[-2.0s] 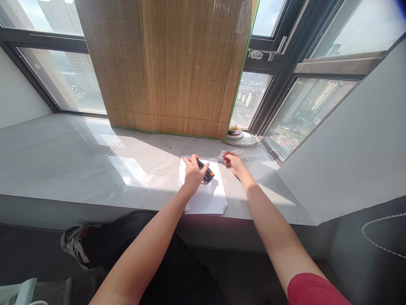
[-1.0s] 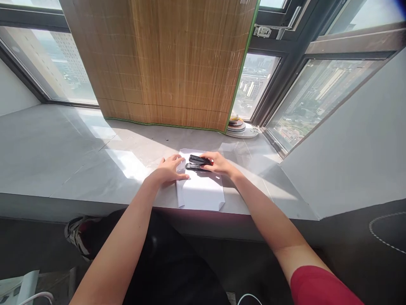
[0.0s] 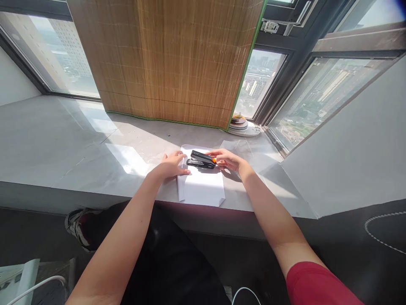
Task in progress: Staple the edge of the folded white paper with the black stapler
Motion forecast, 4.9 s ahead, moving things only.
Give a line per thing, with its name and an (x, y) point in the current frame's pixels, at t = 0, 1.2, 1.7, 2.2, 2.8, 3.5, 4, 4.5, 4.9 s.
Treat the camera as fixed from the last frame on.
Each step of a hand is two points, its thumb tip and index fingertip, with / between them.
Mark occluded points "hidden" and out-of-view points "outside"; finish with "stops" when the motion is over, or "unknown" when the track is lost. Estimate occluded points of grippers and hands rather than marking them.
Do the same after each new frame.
black stapler with orange button: (202, 160) (202, 160) (202, 160) (202, 160) (200, 159) (198, 151) (197, 152) (209, 147) (202, 158)
left hand: (190, 171)/(187, 159) (191, 171)/(188, 159) (191, 172)/(187, 156) (189, 171)/(184, 154) (177, 152)/(179, 148) (178, 149)/(183, 145) (182, 149)/(185, 145) (177, 149)/(176, 143) (182, 143)/(176, 143)
right hand: (215, 162)/(207, 157) (215, 162)/(208, 157) (215, 163)/(208, 158) (210, 155)/(207, 153) (202, 164)/(198, 160) (205, 154)/(196, 154) (203, 155)/(196, 156) (207, 151)/(207, 146) (200, 161)/(199, 153)

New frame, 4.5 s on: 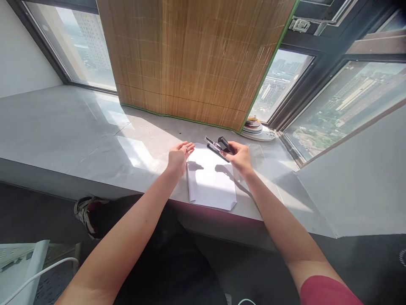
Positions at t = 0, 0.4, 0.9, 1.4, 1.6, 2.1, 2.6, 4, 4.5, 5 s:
black stapler with orange button: (221, 148) (212, 158) (211, 157) (215, 159) stops
small strip of metal staples: hidden (190, 146) (206, 151) hidden hidden hidden hidden (195, 144) (195, 147) (198, 153)
left hand: (188, 147)/(187, 141) (195, 142)/(189, 141) (218, 154)/(206, 151) (193, 140)/(190, 138) (186, 135)/(185, 130) (179, 139)/(182, 138) (178, 137)/(181, 137) (199, 144)/(199, 144) (199, 149)/(198, 147) (200, 154)/(200, 154)
right hand: (219, 152)/(219, 147) (210, 161)/(210, 154) (210, 161)/(207, 153) (250, 144)/(250, 145) (251, 145)/(250, 145) (250, 148)/(249, 144) (242, 148)/(238, 147) (235, 150)/(230, 148) stops

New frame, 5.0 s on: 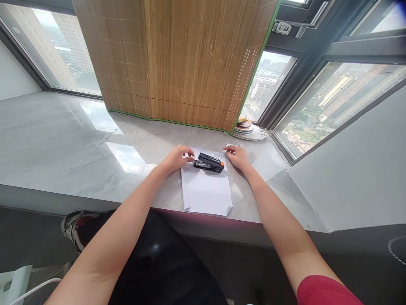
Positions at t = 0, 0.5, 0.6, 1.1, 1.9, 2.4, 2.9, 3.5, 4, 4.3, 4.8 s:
black stapler with orange button: (209, 163) (209, 163) (209, 163) (209, 163) (209, 163) (209, 162) (209, 162) (207, 162) (207, 164) (211, 162) (232, 150)
right hand: (228, 153)/(223, 151) (228, 153)/(222, 152) (228, 154)/(222, 152) (227, 154)/(222, 152) (227, 154)/(222, 152) (226, 154)/(221, 152) (226, 155)/(222, 153) (207, 168)/(210, 166) (208, 170)/(208, 167) (210, 165)/(211, 162) (230, 151)/(232, 147)

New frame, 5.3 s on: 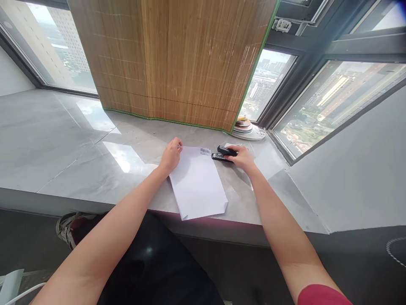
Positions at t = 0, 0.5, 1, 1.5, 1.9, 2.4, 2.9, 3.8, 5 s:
black stapler with orange button: (225, 154) (223, 154) (221, 155) (220, 155) (219, 155) (219, 156) (218, 156) (217, 159) (211, 156)
folded white paper: (197, 182) (192, 181) (196, 187) (200, 192) (205, 193) (206, 192) (206, 192) (207, 193) (200, 191)
left hand: (178, 149)/(181, 148) (176, 146)/(177, 146) (189, 154)/(191, 150) (213, 174)/(216, 164) (216, 175)/(218, 163) (217, 175)/(218, 164) (217, 175)/(218, 165) (216, 174)/(217, 166) (181, 142)/(183, 144)
right hand: (225, 156)/(224, 150) (223, 156)/(222, 150) (218, 155)/(214, 149) (217, 154)/(212, 148) (216, 155)/(208, 147) (216, 156)/(207, 150) (215, 156)/(206, 150) (213, 159)/(206, 157) (209, 158)/(211, 155)

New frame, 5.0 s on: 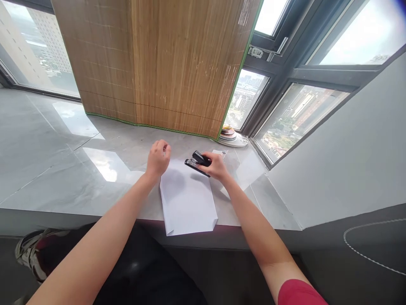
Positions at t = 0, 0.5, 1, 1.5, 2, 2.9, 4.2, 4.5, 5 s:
black stapler with orange button: (199, 163) (183, 172) (224, 173) (226, 173) (226, 173) (226, 173) (226, 173) (226, 173) (141, 166)
folded white paper: (188, 197) (191, 195) (229, 191) (229, 191) (229, 191) (229, 191) (229, 191) (229, 191) (140, 183)
left hand: (170, 149)/(171, 151) (158, 153)/(159, 157) (159, 151)/(160, 158) (159, 150)/(161, 158) (159, 157)/(161, 160) (223, 178)/(227, 180) (206, 198)/(206, 201) (182, 164)/(186, 167) (135, 153)/(131, 151)
right hand: (197, 165)/(199, 161) (185, 177)/(190, 175) (224, 169)/(229, 173) (249, 160)/(259, 164) (241, 160)/(243, 163) (209, 154)/(207, 151) (214, 151)/(221, 160) (209, 154)/(217, 162) (209, 155)/(215, 163)

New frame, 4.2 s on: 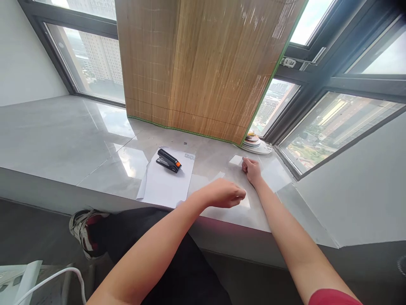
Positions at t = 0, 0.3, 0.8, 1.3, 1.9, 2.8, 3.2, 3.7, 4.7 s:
black stapler with orange button: (169, 161) (169, 161) (175, 164) (209, 172) (218, 170) (218, 170) (216, 170) (214, 170) (231, 152)
folded white paper: (167, 179) (167, 179) (171, 179) (204, 187) (209, 188) stops
left hand: (236, 198)/(236, 202) (213, 165)/(215, 169) (170, 152)/(166, 150) (207, 158)/(199, 159) (192, 165)/(199, 160) (203, 179)/(200, 167) (203, 179)/(200, 166) (203, 179)/(199, 165) (191, 148)/(198, 149)
right hand: (240, 156)/(247, 165) (235, 158)/(242, 166) (234, 159)/(240, 168) (232, 160)/(238, 169) (224, 161)/(226, 165) (225, 165)/(220, 160) (228, 172)/(222, 165) (226, 166)/(223, 161) (230, 156)/(230, 152)

